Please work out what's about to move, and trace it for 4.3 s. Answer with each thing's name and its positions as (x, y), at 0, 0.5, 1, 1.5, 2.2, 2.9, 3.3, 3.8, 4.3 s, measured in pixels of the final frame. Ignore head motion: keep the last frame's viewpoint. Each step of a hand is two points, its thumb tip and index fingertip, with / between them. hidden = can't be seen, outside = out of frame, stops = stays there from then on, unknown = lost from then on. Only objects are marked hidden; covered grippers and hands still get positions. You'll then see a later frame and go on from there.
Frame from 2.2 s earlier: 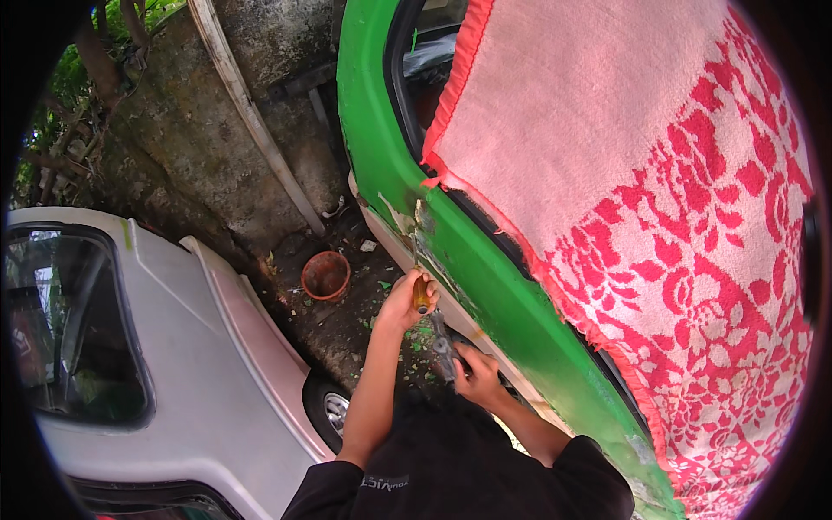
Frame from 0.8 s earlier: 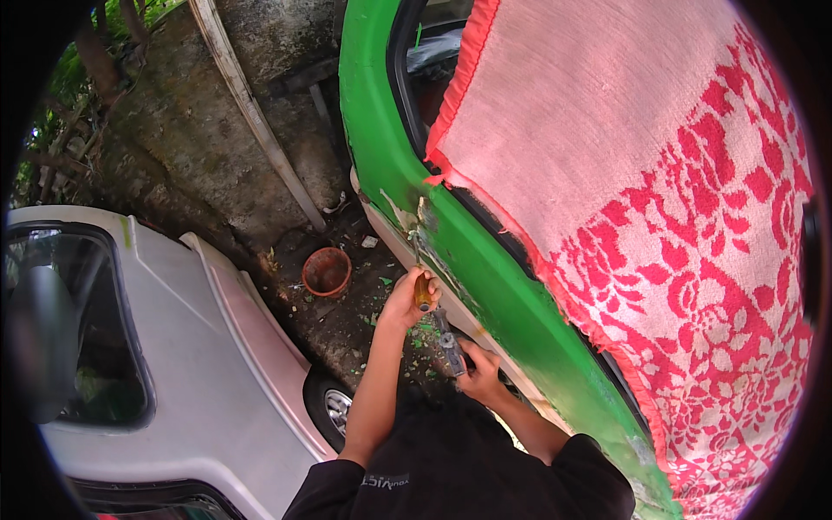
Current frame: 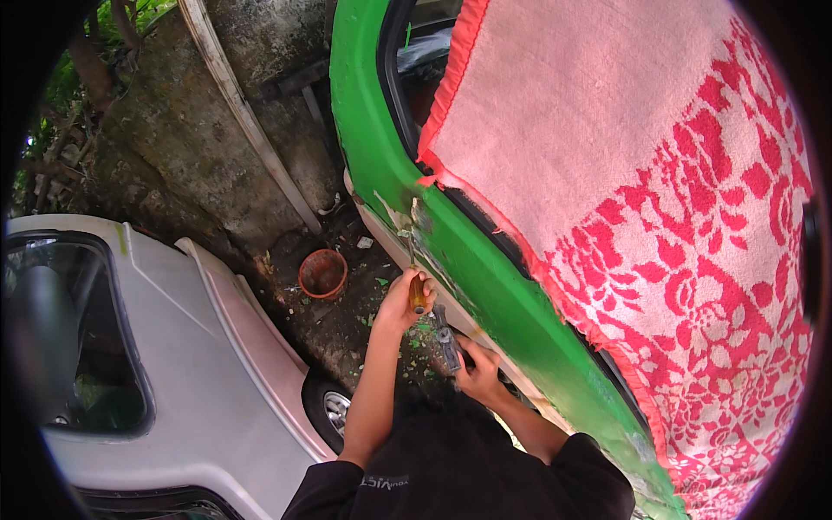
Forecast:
grey metal hammer with black handle: (447, 342) (434, 337) (436, 333) (439, 338) (432, 338) (424, 332) (439, 329) (445, 334) (440, 353)
right hand: (453, 351)/(455, 337) (442, 349)/(444, 334) (445, 340)/(445, 327) (446, 347)/(447, 332) (437, 347)/(439, 331) (430, 344)/(432, 330) (443, 340)/(444, 327) (450, 346)/(451, 332) (444, 362)/(445, 348)

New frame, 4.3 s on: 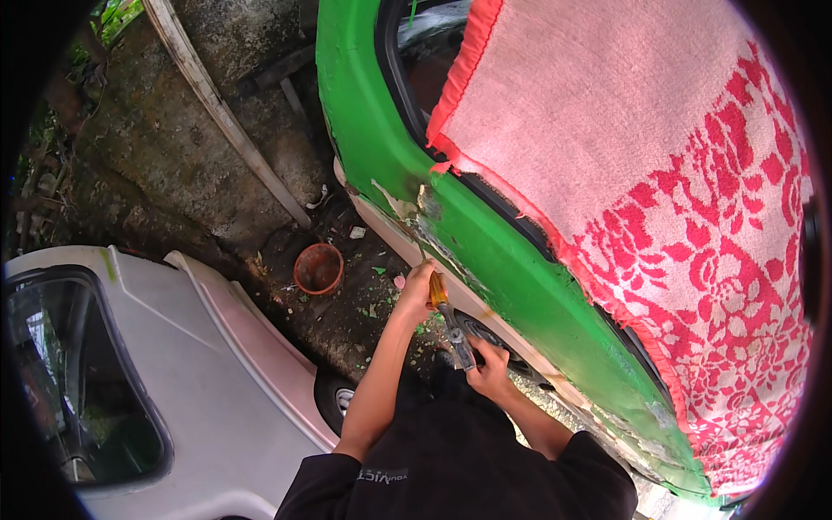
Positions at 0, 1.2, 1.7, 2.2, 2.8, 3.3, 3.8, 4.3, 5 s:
amber-handled screwdriver: (435, 282) (433, 277) (427, 275) (427, 275) (425, 274) (427, 273) (427, 275) (416, 271) (418, 267)
grey metal hammer with black handle: (459, 342) (454, 331) (462, 335) (457, 335) (453, 336) (455, 336) (454, 332) (450, 331) (455, 323)
left hand: (432, 258)/(435, 270) (431, 255)/(433, 267) (426, 252)/(428, 264) (426, 253)/(428, 265) (425, 253)/(427, 264) (425, 251)/(426, 263) (425, 253)/(426, 264) (420, 249)/(421, 262) (419, 247)/(421, 260)
right hand: (464, 351)/(464, 337) (463, 339)/(463, 327) (469, 343)/(468, 330) (464, 342)/(465, 327) (461, 342)/(461, 327) (459, 340)/(460, 327) (461, 338)/(462, 325) (460, 341)/(460, 326) (458, 332)/(460, 318)

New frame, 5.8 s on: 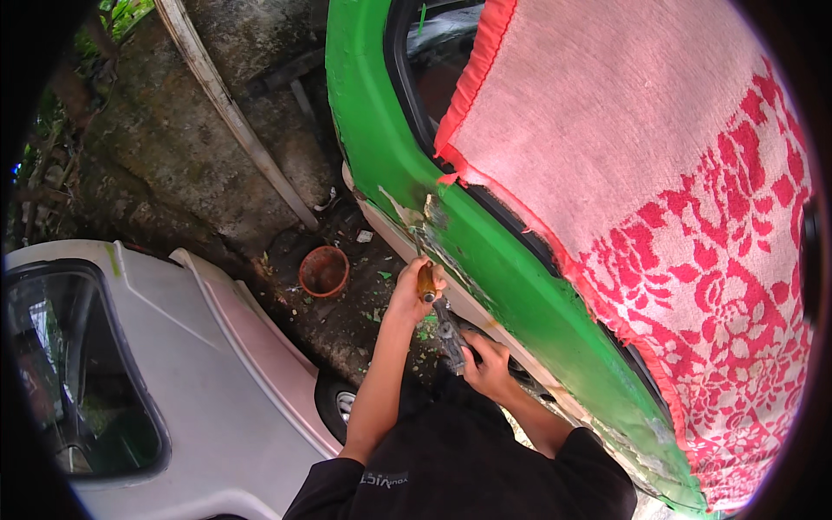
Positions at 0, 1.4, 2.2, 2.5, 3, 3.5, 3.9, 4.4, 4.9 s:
amber-handled screwdriver: (425, 274) (426, 276) (423, 276) (421, 274) (431, 294) (430, 290) (425, 281) (429, 291) (427, 289)
left hand: (426, 255)/(428, 265) (427, 257)/(429, 267) (426, 259)/(427, 269) (426, 258)/(426, 269) (432, 271)/(434, 279) (434, 273)/(433, 285) (429, 263)/(428, 276) stops
right hand: (456, 345)/(459, 331) (456, 343)/(459, 329) (464, 348)/(465, 336) (467, 342)/(468, 329) (464, 344)/(463, 331) (467, 348)/(467, 336) (473, 353)/(473, 340) (466, 353)/(466, 339) (468, 358)/(468, 344)

